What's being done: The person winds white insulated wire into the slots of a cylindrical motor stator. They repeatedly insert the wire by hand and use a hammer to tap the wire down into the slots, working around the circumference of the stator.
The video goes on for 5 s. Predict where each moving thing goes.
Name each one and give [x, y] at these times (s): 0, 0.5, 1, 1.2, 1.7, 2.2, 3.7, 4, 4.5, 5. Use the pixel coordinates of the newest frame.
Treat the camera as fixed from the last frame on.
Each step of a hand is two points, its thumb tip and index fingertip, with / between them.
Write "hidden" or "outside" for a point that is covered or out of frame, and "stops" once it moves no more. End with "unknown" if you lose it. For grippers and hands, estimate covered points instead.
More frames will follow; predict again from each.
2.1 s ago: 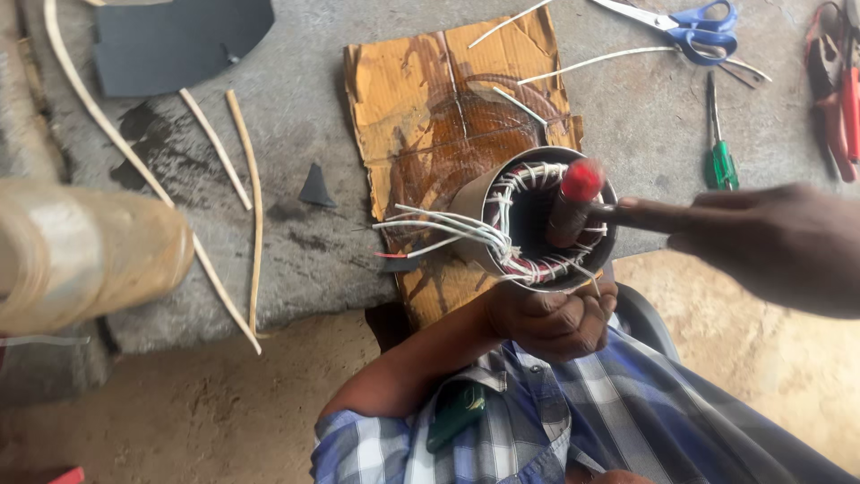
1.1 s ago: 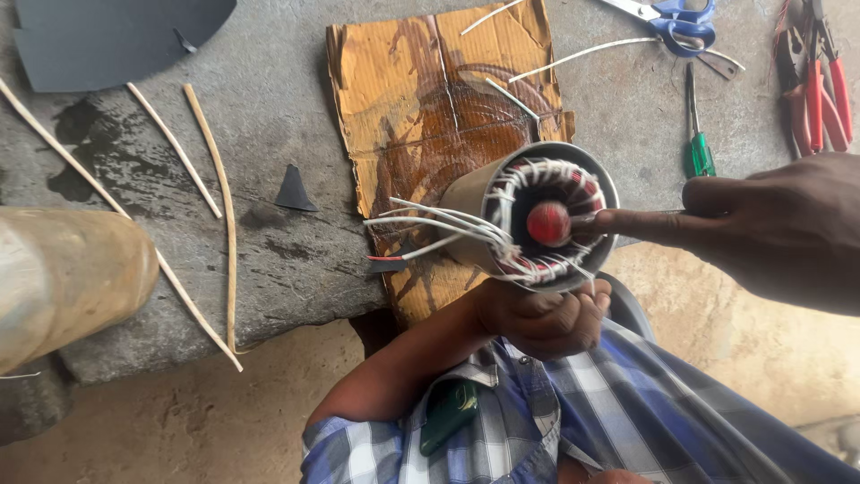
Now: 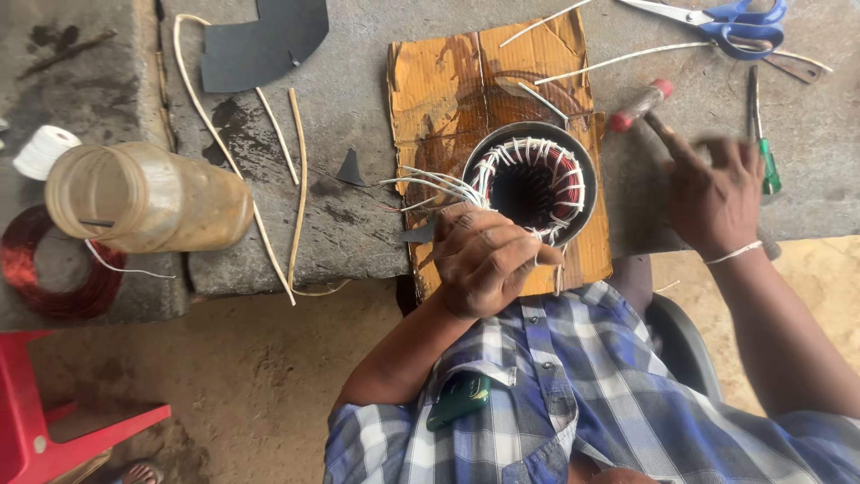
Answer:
cylindrical motor stator: [529, 186] [519, 189] [521, 180] [527, 184] [537, 189] [535, 186] [528, 180] [531, 184] [515, 185] [512, 184]
stained cardboard sheet: [494, 151] [528, 148] [518, 143] stops
white lacing string: [548, 238] [538, 239] [528, 239] [525, 239] [530, 246] [532, 245] hidden hidden hidden [514, 214]
left hand: [562, 257]/[537, 244] [517, 232]/[497, 221] [520, 232]/[540, 230] [519, 210]/[512, 216] [531, 213]/[531, 230] [523, 223]/[542, 231] [544, 201]/[545, 204] [530, 196]/[552, 193] [512, 205]/[529, 157] [504, 219]/[511, 205]
right hand: [672, 166]/[666, 128] [575, 176]/[550, 129] [536, 263]/[539, 253] [541, 268]/[546, 265] [557, 268]/[562, 266] [558, 257]/[562, 251] [531, 285]/[552, 231] [525, 294]/[541, 245] [513, 303]/[514, 255] [509, 301]/[514, 250]

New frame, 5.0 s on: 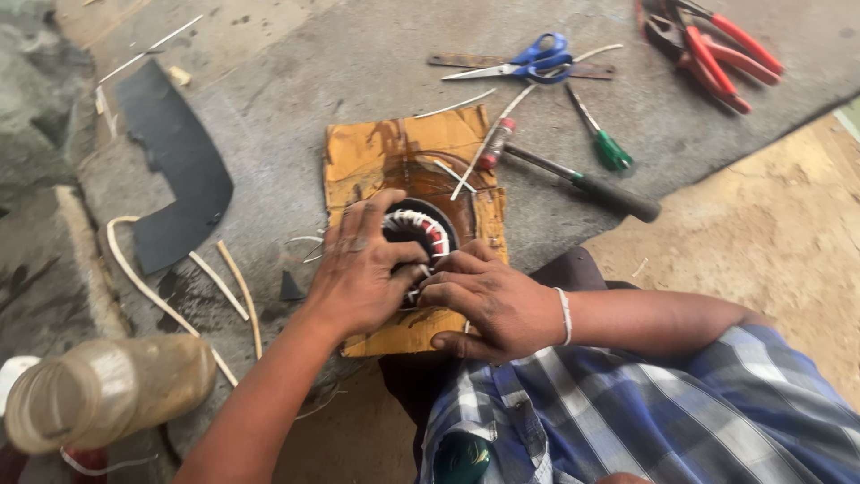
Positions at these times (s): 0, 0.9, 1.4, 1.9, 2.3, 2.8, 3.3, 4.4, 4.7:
cylindrical motor stator: [406, 249] [418, 247] [421, 244] [424, 247] [428, 241] [409, 247] [430, 242] stops
white lacing string: [425, 270] [429, 265] [438, 246] [440, 253] [428, 250] [440, 259] [453, 269] [457, 246] [445, 272]
left hand: [417, 278]/[419, 264] [411, 245]/[413, 177] [429, 235]/[406, 179] [419, 216]/[413, 163] [405, 217]/[385, 164] [441, 265]/[431, 270] [432, 250]/[424, 262] [431, 277]/[447, 279] [420, 255]/[435, 269]
right hand: [439, 348]/[425, 302] [438, 351]/[426, 303] [444, 353]/[432, 294] [446, 350]/[431, 290] [457, 319]/[437, 278] [472, 258]/[455, 250] [490, 271]/[475, 280] [450, 233]/[446, 227] [470, 275]/[460, 278]

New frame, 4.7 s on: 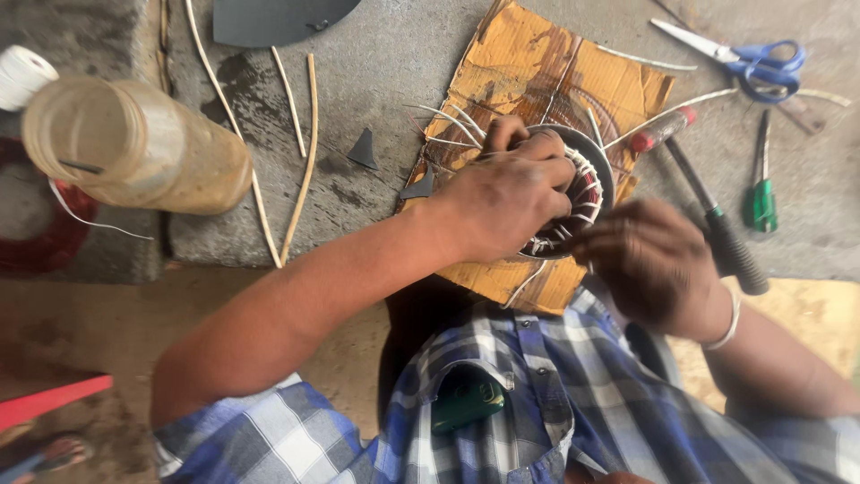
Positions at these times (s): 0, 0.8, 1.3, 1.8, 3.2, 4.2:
red-tipped hammer: [701, 195] [701, 195] [701, 195] [701, 195] [704, 285] [757, 220]
white lacing string: [562, 234] [572, 233] [564, 234] [569, 227] [564, 185] [578, 215]
left hand: [541, 201]/[543, 223] [576, 217]/[587, 206] [569, 216]/[590, 201] [582, 182]/[621, 146] [572, 143]/[575, 108] [595, 145]/[594, 146]
right hand: [591, 253]/[586, 252] [598, 257]/[598, 254] [597, 258]/[595, 258] [578, 289]/[577, 268] [684, 291]/[678, 273] [744, 237]/[735, 221]

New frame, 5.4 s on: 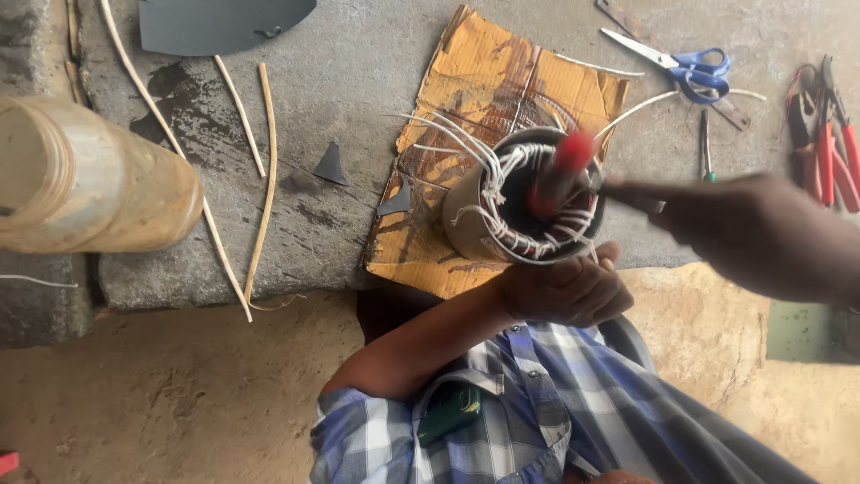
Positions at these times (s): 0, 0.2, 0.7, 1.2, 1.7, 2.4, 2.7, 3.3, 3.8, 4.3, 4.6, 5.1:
red-tipped hammer: [645, 202] [640, 212] [641, 215] [636, 213] [644, 196] [658, 203] [696, 250] [638, 210] [663, 146] [644, 230] [629, 236] [627, 221]
cylindrical motor stator: [532, 199] [532, 201] [535, 204] [534, 204] [532, 201] [531, 200] [530, 200] [529, 201] [534, 206] [545, 226] [542, 231] [480, 199]
white lacing string: [583, 241] [583, 244] [585, 248] [585, 245] [583, 245] [593, 250] [582, 253] [577, 248] [577, 247] [587, 264] [561, 261] [520, 258]
left hand: [608, 247]/[599, 278] [607, 244]/[596, 274] [612, 250]/[598, 278] [616, 251]/[596, 276] [614, 249]/[597, 276] [638, 268]/[617, 293] [604, 261]/[589, 284] [602, 256]/[592, 281] [608, 257]/[592, 284] [615, 272]/[593, 302] [601, 281]/[582, 302] [550, 269]/[547, 280]
right hand: [661, 232]/[614, 188] [669, 239]/[617, 205] [684, 232]/[623, 207] [664, 234]/[595, 199] [662, 235]/[596, 197] [670, 243]/[631, 206] [683, 267]/[651, 236] [655, 225]/[611, 198] [670, 215]/[615, 181] [690, 262]/[616, 238] [666, 258]/[587, 237] [646, 258]/[610, 210]

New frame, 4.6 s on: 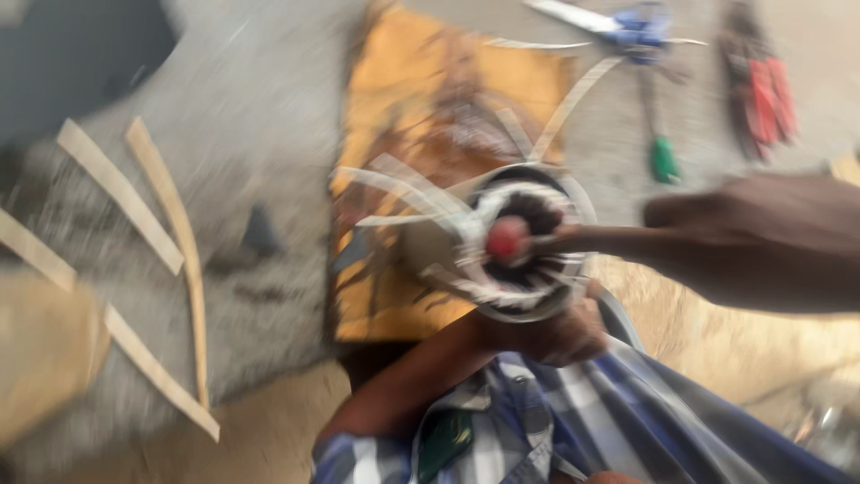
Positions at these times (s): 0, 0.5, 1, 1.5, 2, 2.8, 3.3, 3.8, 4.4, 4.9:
red-tipped hammer: [607, 241] [663, 256] [672, 261] [637, 262] [651, 174] [659, 196] stops
cylindrical motor stator: [513, 242] [445, 235] [487, 223] [489, 223] [491, 221] [515, 248] [509, 226] [515, 230] [514, 231] [527, 243]
white lacing string: [543, 277] [500, 283] [541, 271] [546, 274] [547, 271] [548, 311] [538, 263] [555, 266] [551, 256] [570, 243]
left hand: [585, 285]/[569, 311] [530, 283]/[532, 299] [558, 272]/[556, 295] [571, 272]/[567, 298] [572, 273]/[566, 305] [583, 351]/[576, 368] [509, 250]/[508, 246] [545, 281]/[545, 251] [542, 247]/[570, 204] [567, 197]/[622, 158]
right hand: [652, 264]/[566, 252] [639, 280]/[599, 245] [635, 272]/[626, 253] [625, 262]/[614, 244] [603, 175]/[606, 130] [565, 298]/[552, 299] [556, 294]/[567, 301] [571, 287]/[565, 303] [562, 298]/[577, 304] [568, 320]/[583, 297]

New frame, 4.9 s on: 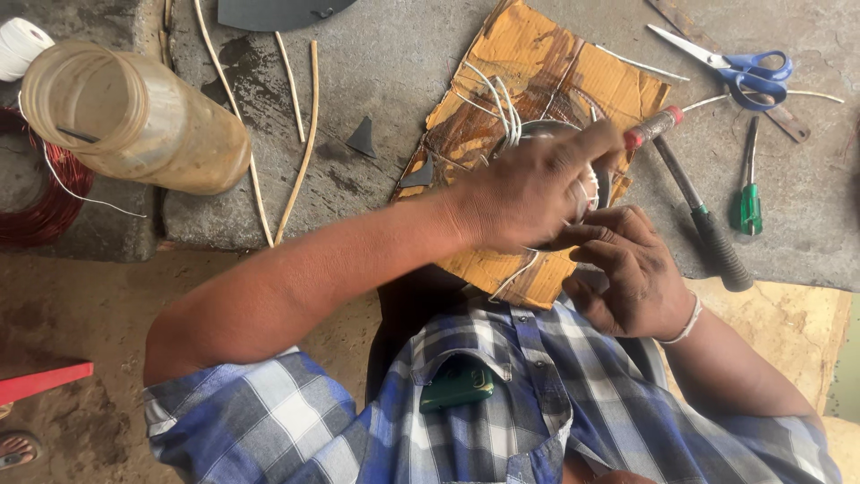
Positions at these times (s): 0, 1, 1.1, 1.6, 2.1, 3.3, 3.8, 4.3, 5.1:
red-tipped hammer: [688, 192] [688, 192] [686, 186] [707, 279] [684, 282] [709, 171] [652, 174] [680, 217] [712, 228]
white lacing string: [585, 195] [578, 205] [579, 201] [585, 192] [591, 189] [579, 236] [581, 238] [577, 238] hidden
left hand: [596, 157]/[646, 123] [545, 199]/[581, 170] [532, 198]/[571, 168] [580, 146]/[593, 143] [579, 151]/[580, 152] [593, 275]/[592, 265] [582, 276]/[589, 264] [584, 300]/[608, 276] [611, 257]/[650, 227]
right hand: [568, 277]/[582, 249] [657, 177]/[685, 149] [650, 198]/[687, 155] [677, 269]/[685, 240] [654, 276]/[644, 257] [707, 224]/[665, 191] [688, 218]/[627, 177] [677, 242]/[669, 191] [586, 238]/[584, 240]

